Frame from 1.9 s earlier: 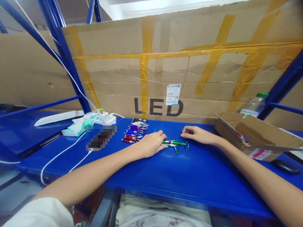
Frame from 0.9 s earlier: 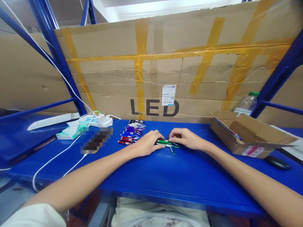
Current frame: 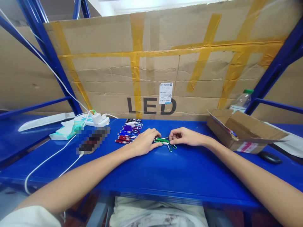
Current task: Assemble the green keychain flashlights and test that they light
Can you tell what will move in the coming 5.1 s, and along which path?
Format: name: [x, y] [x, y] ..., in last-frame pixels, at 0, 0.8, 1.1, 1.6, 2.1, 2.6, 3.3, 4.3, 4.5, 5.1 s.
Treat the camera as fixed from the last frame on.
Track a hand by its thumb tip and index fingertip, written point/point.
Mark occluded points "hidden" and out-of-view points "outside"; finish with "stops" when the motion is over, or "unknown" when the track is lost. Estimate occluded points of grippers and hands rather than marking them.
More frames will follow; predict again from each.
green keychain flashlight: [163, 141] [164, 141] [165, 142] [166, 145] [170, 149] [166, 146] [167, 142] [164, 138] stops

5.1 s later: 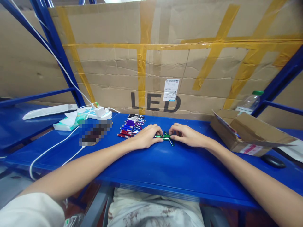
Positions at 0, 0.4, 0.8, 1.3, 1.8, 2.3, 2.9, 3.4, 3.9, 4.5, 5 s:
green keychain flashlight: [165, 136] [166, 136] [165, 133] [165, 132] [164, 136] [162, 143] [163, 141] [162, 140] stops
right hand: [170, 136]/[170, 137] [170, 137]/[172, 137] [170, 133]/[171, 133] [170, 134]/[172, 133] [169, 139]/[171, 138] [165, 150]/[169, 145] [167, 139]/[171, 140] [169, 137]/[163, 134] [170, 137]/[170, 138] [173, 139]/[173, 138] [171, 141]/[170, 136]

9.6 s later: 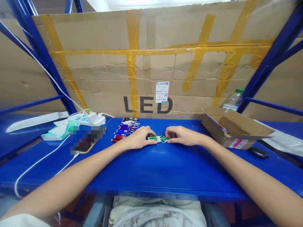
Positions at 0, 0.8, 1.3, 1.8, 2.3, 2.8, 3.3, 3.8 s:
green keychain flashlight: [157, 139] [157, 139] [155, 135] [155, 132] [156, 131] [156, 130] [155, 129] [156, 132]
left hand: [157, 142]/[157, 137] [157, 142]/[157, 137] [157, 140]/[157, 137] [159, 131]/[158, 130] [157, 130]/[159, 132] [158, 129]/[158, 130] [157, 129]/[157, 129] [158, 133]/[159, 132]
right hand: [167, 141]/[168, 139] [166, 142]/[169, 140] [165, 136]/[169, 137] [164, 133]/[161, 132] [159, 137]/[160, 136] [160, 135]/[163, 133] [163, 133]/[160, 131] [163, 133]/[161, 131]

